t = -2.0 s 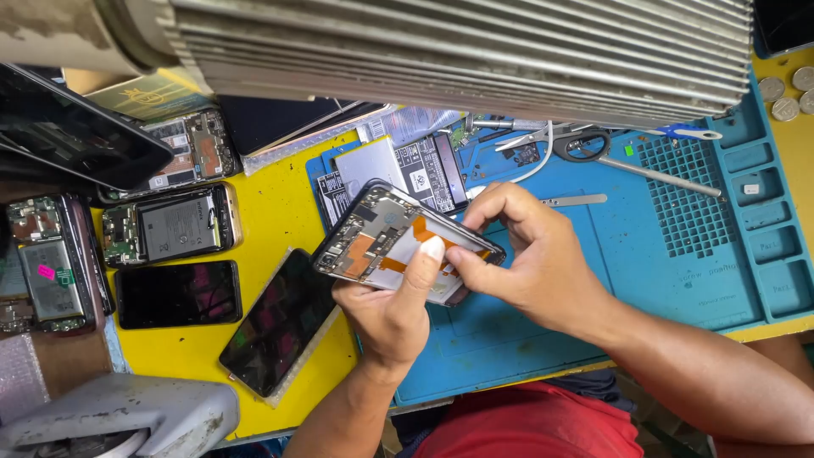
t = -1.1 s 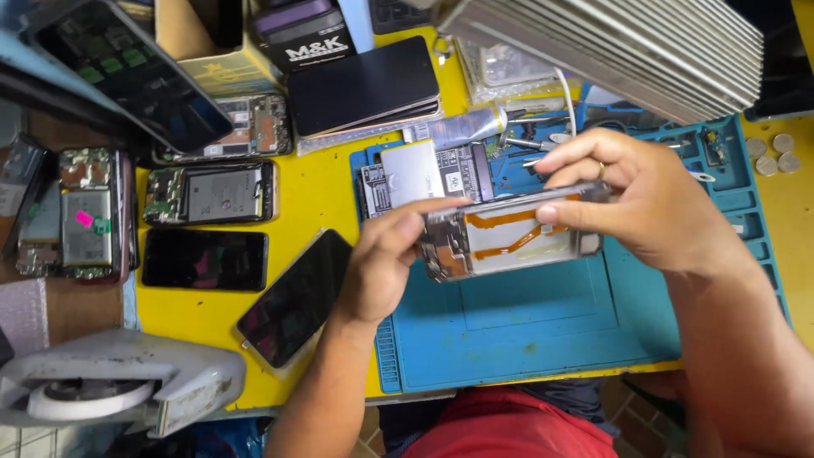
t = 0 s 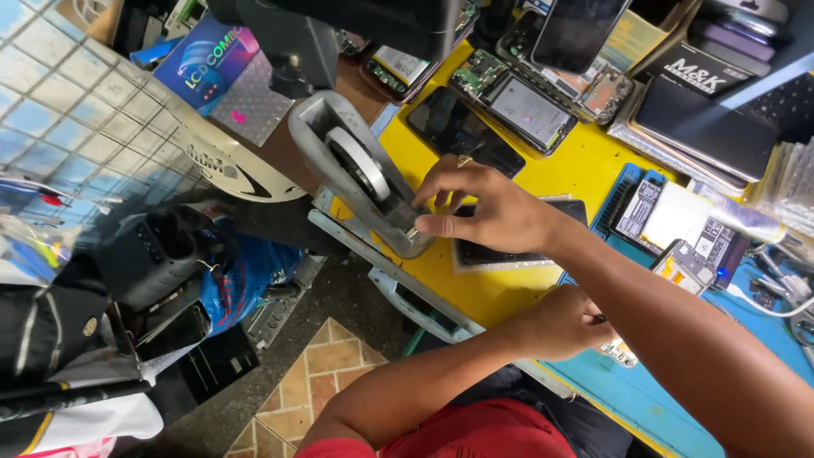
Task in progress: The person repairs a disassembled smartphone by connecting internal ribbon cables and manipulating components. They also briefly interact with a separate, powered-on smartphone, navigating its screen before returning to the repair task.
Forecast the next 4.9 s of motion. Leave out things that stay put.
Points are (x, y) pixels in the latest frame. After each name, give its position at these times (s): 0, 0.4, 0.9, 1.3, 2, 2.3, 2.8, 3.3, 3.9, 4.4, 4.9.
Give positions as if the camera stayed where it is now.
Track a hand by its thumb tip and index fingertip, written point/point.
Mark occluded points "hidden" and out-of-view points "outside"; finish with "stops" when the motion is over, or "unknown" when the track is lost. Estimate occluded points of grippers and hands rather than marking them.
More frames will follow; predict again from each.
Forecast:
disassembled smartphone with orange ribbon cables: (672, 282) (668, 280) (656, 297) (653, 299) (659, 293) (656, 291) (657, 293) (691, 280) (803, 273) (796, 260) (794, 263)
small piece of clear tape: hidden hidden hidden (430, 234) (427, 243) (423, 247) (436, 239) (614, 328) (775, 293) (762, 282) (766, 284)
left hand: (614, 326)/(589, 342) (615, 325)/(604, 333) (626, 332)/(627, 312) (628, 332)/(637, 293) (622, 322)/(629, 288) (622, 321)/(634, 291) (620, 322)/(627, 286) (656, 322)/(660, 298) (741, 280)/(761, 261) (772, 291)/(780, 264) (769, 295)/(778, 266)
right hand: (421, 229)/(410, 207) (414, 232)/(406, 221) (438, 243)/(435, 238) (435, 255)/(428, 251) (431, 246)/(424, 253) (429, 247)/(419, 257) (449, 237)/(440, 235) (645, 341)/(630, 341) (786, 299)/(778, 303) (774, 291)/(763, 293) (780, 292)/(766, 295)

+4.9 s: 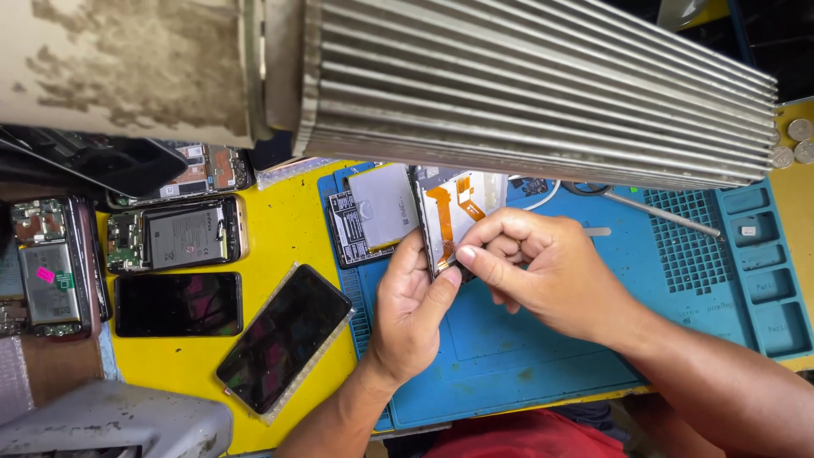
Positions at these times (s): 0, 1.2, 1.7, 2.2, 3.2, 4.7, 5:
disassembled smartphone with orange ribbon cables: (458, 210) (460, 217) (459, 216) (452, 212) (446, 213) (427, 230) (436, 257)
left hand: (455, 271)/(454, 219) (461, 270)/(458, 221) (461, 270)/(458, 223) (457, 269)/(452, 223) (452, 272)/(446, 222) (330, 251)/(366, 189) (412, 282)/(419, 221)
right hand: (463, 258)/(463, 261) (450, 252)/(468, 259) (447, 258)/(469, 260) (447, 258)/(462, 258) (450, 249)/(504, 260) (513, 222)/(497, 204) (479, 271)/(472, 261)

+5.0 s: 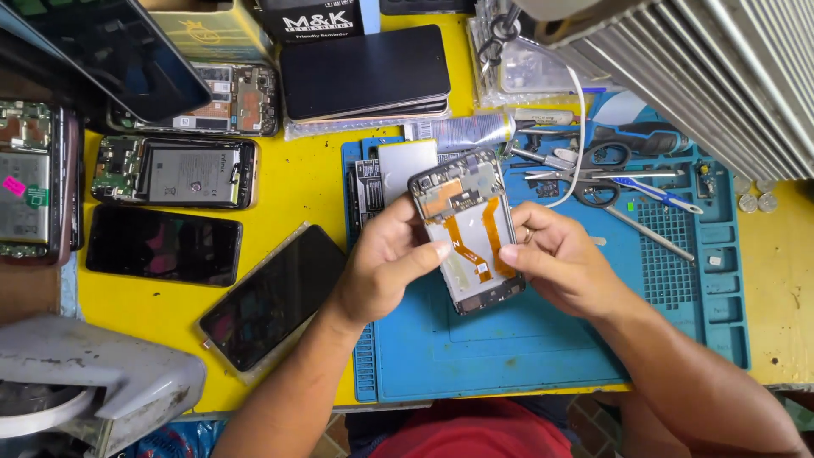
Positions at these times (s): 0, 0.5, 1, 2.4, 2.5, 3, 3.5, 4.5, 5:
disassembled smartphone with orange ribbon cables: (468, 230) (463, 234) (343, 192) (484, 224) (486, 222) (482, 228) (485, 227) stops
left hand: (450, 247)/(463, 191) (451, 218)/(463, 201) (322, 161)/(324, 165) (260, 139)/(219, 113) (148, 60)/(8, 25) outside outside (149, 94)/(121, 105) (124, 82)/(126, 123)
right hand: (502, 252)/(495, 242) (489, 257)/(487, 251) (554, 192)/(540, 188) (518, 226)/(513, 214) (517, 224)/(514, 209) (514, 231)/(510, 220) stops

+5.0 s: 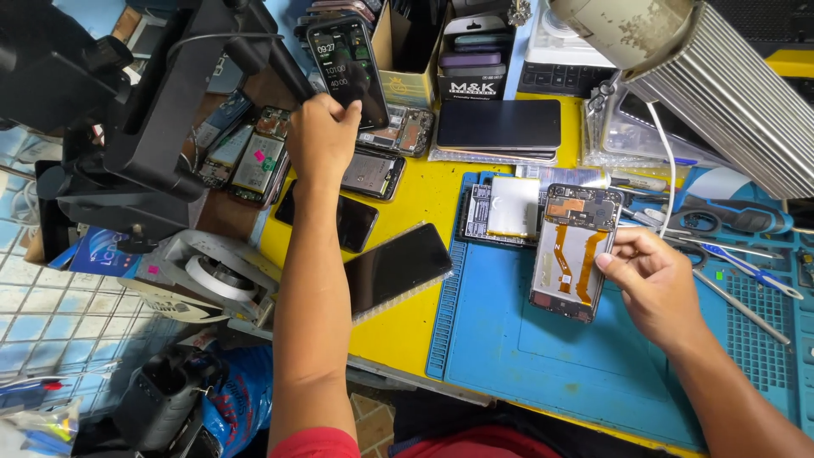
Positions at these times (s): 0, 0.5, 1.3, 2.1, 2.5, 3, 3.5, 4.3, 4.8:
disassembled smartphone with orange ribbon cables: (575, 252) (578, 250) (582, 246) (589, 241) (582, 245) (582, 247) (579, 253) (558, 274) (511, 275)
gray tape dispenser: (219, 277) (219, 277) (219, 277) (209, 306) (163, 269) (171, 263) stops
left hand: (356, 103)/(347, 126) (367, 130)/(348, 131) (281, 297)/(278, 310) (274, 317)/(220, 328) (231, 267)/(186, 284) (354, 180)/(359, 170) (363, 121)/(368, 101) (336, 117)/(338, 110) (484, 235)/(492, 239)
right hand: (603, 258)/(596, 247) (604, 256)/(599, 243) (607, 254)/(609, 237) (616, 249)/(625, 236) (609, 255)/(613, 240) (610, 256)/(608, 241) (606, 261)/(602, 247) (589, 278)/(590, 269) (551, 271)/(539, 262)

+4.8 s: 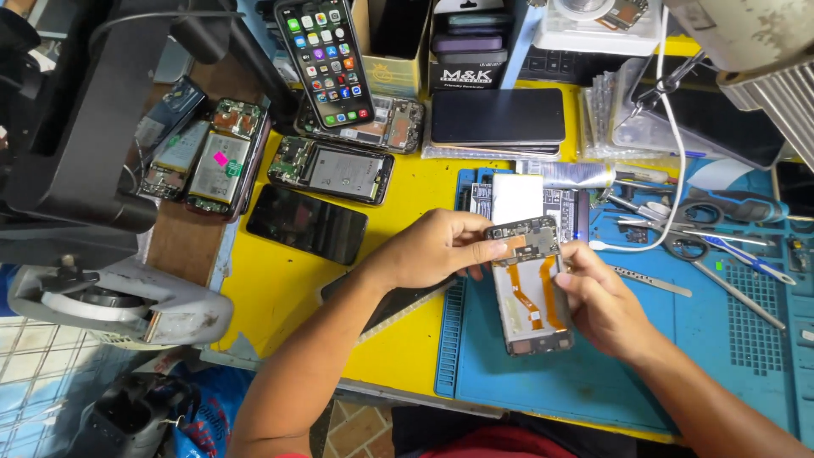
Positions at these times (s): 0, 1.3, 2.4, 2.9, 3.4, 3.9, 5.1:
disassembled smartphone with orange ribbon cables: (529, 286) (547, 314) (548, 315) (548, 314) (547, 315) (546, 316) (540, 319)
left hand: (506, 250)/(511, 251) (356, 124)/(359, 109) (312, 115)/(303, 120) (307, 112)/(306, 110) (318, 115)/(319, 115) (328, 120)/(327, 118) (340, 142)/(348, 127)
right hand: (565, 277)/(552, 267) (552, 268)/(533, 258) (552, 270)/(531, 258) (551, 268)/(533, 262) (551, 270)/(532, 264) (550, 271)/(532, 264) (542, 275)/(527, 278)

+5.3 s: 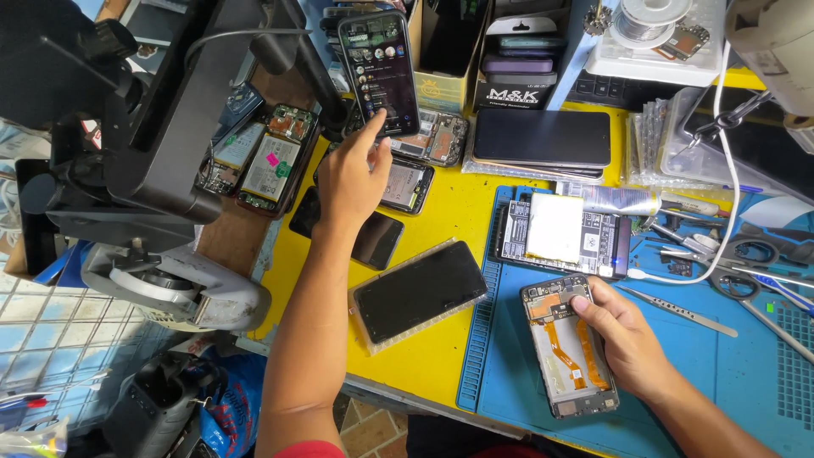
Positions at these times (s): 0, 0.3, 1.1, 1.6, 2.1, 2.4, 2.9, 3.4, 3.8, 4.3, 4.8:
disassembled smartphone with orange ribbon cables: (570, 346) (576, 343) (631, 319) (641, 321) (638, 324) (635, 325) (630, 330) (631, 324) (638, 332) (636, 345) (625, 331)
left hand: (385, 143)/(383, 112) (377, 135)/(380, 125) (624, 292)/(643, 287) (636, 309)/(637, 306) (628, 306)/(624, 311) (625, 303)/(632, 304) (621, 296)/(633, 295) (626, 295)/(632, 294) (632, 305)/(633, 305) (632, 316)/(626, 318) (634, 318)/(630, 315)
right hand: (575, 301)/(560, 304) (582, 297)/(566, 296) (657, 296)/(639, 288) (667, 313)/(648, 303) (661, 328)/(646, 306) (660, 314)/(641, 304) (676, 300)/(635, 298) (652, 326)/(635, 294) (665, 321)/(640, 306) (659, 325)/(627, 315) (648, 333)/(634, 313)

